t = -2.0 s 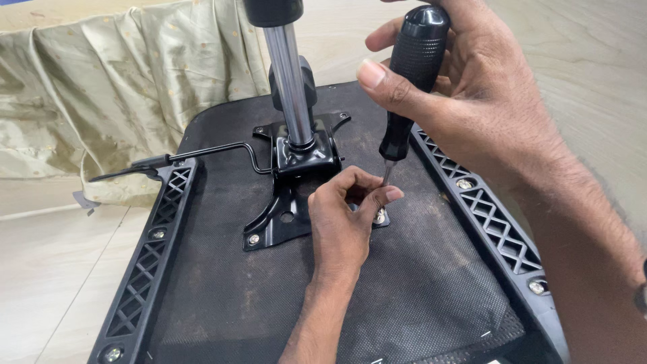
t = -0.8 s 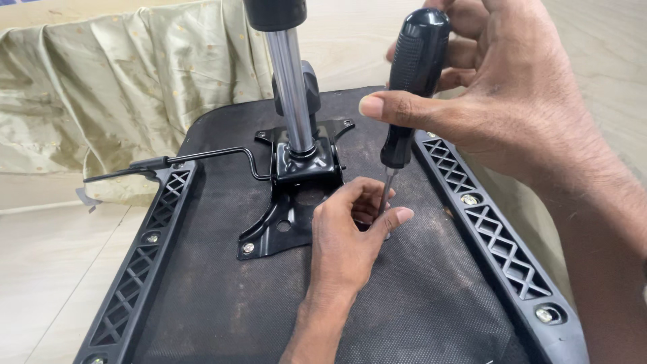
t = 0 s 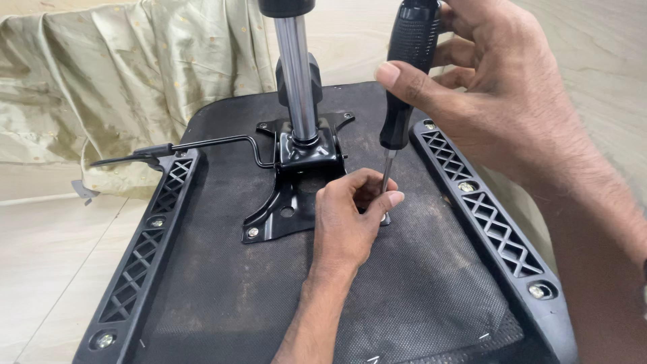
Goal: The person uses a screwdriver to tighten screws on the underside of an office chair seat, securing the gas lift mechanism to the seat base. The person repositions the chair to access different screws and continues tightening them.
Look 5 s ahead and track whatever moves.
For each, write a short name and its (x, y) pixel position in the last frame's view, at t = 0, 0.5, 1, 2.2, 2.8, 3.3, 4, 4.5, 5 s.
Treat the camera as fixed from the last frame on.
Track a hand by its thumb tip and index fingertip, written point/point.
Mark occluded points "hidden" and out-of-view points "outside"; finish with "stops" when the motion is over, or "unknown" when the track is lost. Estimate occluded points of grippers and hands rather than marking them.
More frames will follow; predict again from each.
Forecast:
black-handled screwdriver: (402, 93) (400, 97) (397, 96) (400, 100) (400, 100) (397, 98) (401, 100) (390, 100) (399, 101)
left hand: (401, 197)/(395, 192) (402, 196)/(389, 197) (397, 197)/(389, 195) (394, 195)/(389, 192) (408, 200)/(385, 191) (396, 195)/(388, 194) (406, 196)/(387, 188) (388, 189)/(390, 188) (395, 191)/(398, 182)
right hand: (392, 73)/(412, 2) (361, 100)/outside (383, 131)/(397, 47) (392, 142)/(391, 73) (378, 146)/(401, 114) (384, 126)/(392, 88) (375, 137)/(400, 98) (390, 123)/(398, 74) (385, 130)/(399, 66)

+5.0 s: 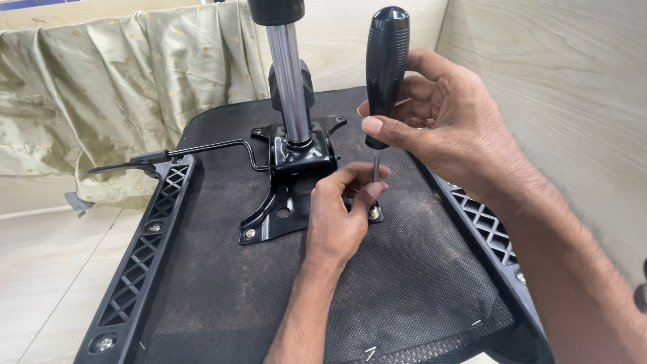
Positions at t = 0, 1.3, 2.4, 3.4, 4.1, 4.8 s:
left hand: (384, 184)/(387, 176) (393, 190)/(376, 186) (401, 195)/(380, 183) (383, 186)/(386, 178) (381, 185)/(379, 181) (389, 188)/(378, 186)
right hand: (370, 124)/(381, 63) (363, 132)/(383, 93) (369, 141)/(385, 105) (374, 137)/(381, 94) (375, 124)/(383, 68) (361, 132)/(387, 88)

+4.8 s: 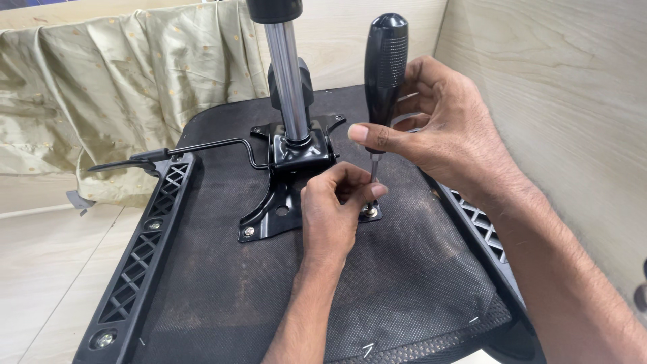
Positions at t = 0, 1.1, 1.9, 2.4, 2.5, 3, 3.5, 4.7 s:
black-handled screwdriver: (381, 101) (387, 104) (386, 102) (389, 105) (387, 105) (384, 102) (385, 98) (362, 104)
left hand: (387, 187)/(376, 184) (387, 187)/(377, 186) (398, 185)/(384, 175) (387, 188)/(380, 187) (388, 188)/(379, 186) (384, 186)/(378, 186) (380, 182)/(382, 184) (373, 177)/(385, 185)
right hand: (357, 131)/(384, 86) (356, 138)/(381, 105) (362, 122)/(388, 76) (368, 93)/(388, 15) (384, 86)/(398, 2) (389, 65)/(379, 13) (353, 71)/(382, 13) (348, 83)/(347, 27)

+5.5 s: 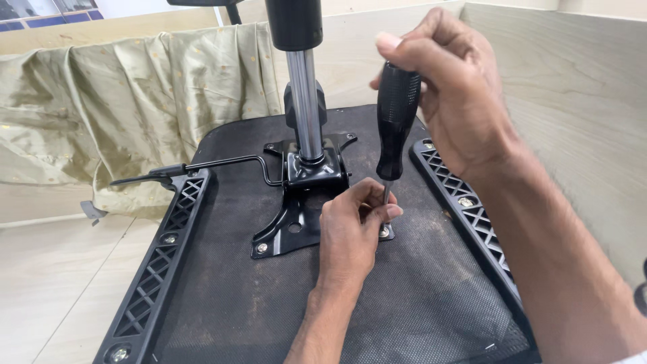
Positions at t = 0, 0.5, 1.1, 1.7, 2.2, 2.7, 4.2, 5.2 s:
black-handled screwdriver: (394, 131) (397, 136) (378, 138) (382, 133) (393, 127) (383, 127) outside (519, 291)
black office chair: (318, 211) (318, 211) (318, 211) (318, 211) (318, 211) (318, 211) (331, 217) (312, 218)
left hand: (403, 208)/(394, 208) (401, 209)/(393, 210) (397, 208)/(394, 210) (395, 206)/(391, 206) (397, 205)/(393, 206) (397, 204)/(393, 208) (195, 299)/(183, 309) (175, 313)/(142, 318)
right hand: (390, 42)/(404, 53) (388, 54)/(395, 93) (371, 51)/(361, 93) (373, 49)/(359, 82) (386, 46)/(390, 82) (384, 43)/(371, 77) (511, 335)/(555, 244) (494, 339)/(499, 268)

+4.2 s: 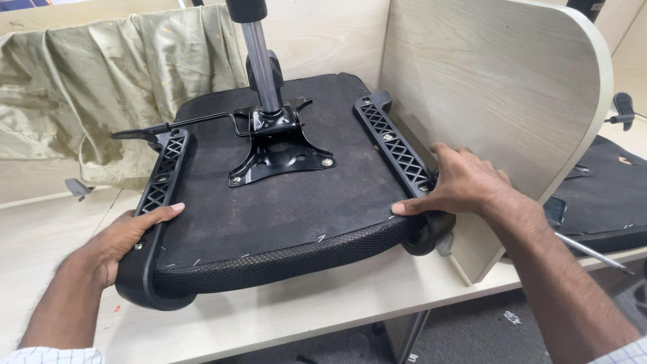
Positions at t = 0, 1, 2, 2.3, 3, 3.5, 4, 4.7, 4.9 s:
black-handled screwdriver: (551, 231) (403, 181) (364, 230) (266, 215) (259, 145) (284, 64) (273, 65) stops
black office chair: (281, 154) (269, 154) (270, 152) (276, 154) (272, 153) (285, 167) (298, 170) (308, 171) (309, 173)
left hand: (176, 212)/(167, 231) (161, 220)/(134, 238) (119, 230)/(154, 236) (114, 229)/(155, 241) (130, 204)/(144, 221) (126, 212)/(148, 231) (125, 268)/(109, 267) (156, 258)/(148, 250) (155, 260)/(152, 251)
right hand: (400, 211)/(435, 154) (387, 213)/(394, 171) (316, 216)/(385, 195) (219, 221)/(267, 190) (223, 124)/(234, 89) (272, 39)/(265, 21) (260, 44)/(254, 25) (267, 53)/(261, 31) (264, 53)/(257, 34)

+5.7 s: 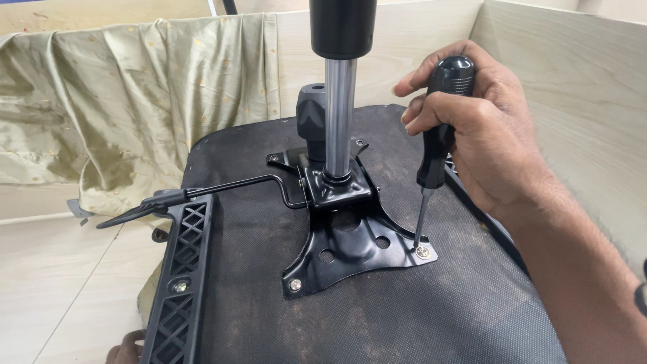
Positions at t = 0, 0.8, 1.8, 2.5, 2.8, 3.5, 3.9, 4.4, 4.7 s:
black-handled screwdriver: (437, 147) (425, 147) (409, 35) (302, 58) (287, 50) (285, 72) (280, 73) (276, 73) (269, 74)
left hand: (155, 353)/(145, 341) (132, 326)/(120, 326) (101, 116)/(111, 131) (272, 145)/(268, 146) (277, 149)/(274, 147) (282, 156)/(278, 149) (282, 156)/(275, 150) (278, 154)/(276, 148) (283, 157)/(277, 147)
right hand: (424, 117)/(421, 80) (405, 123)/(404, 89) outside outside (278, 47)/(295, 42) (275, 63)/(292, 22) (271, 62)/(284, 18) (267, 62)/(279, 16) (257, 70)/(268, 22)

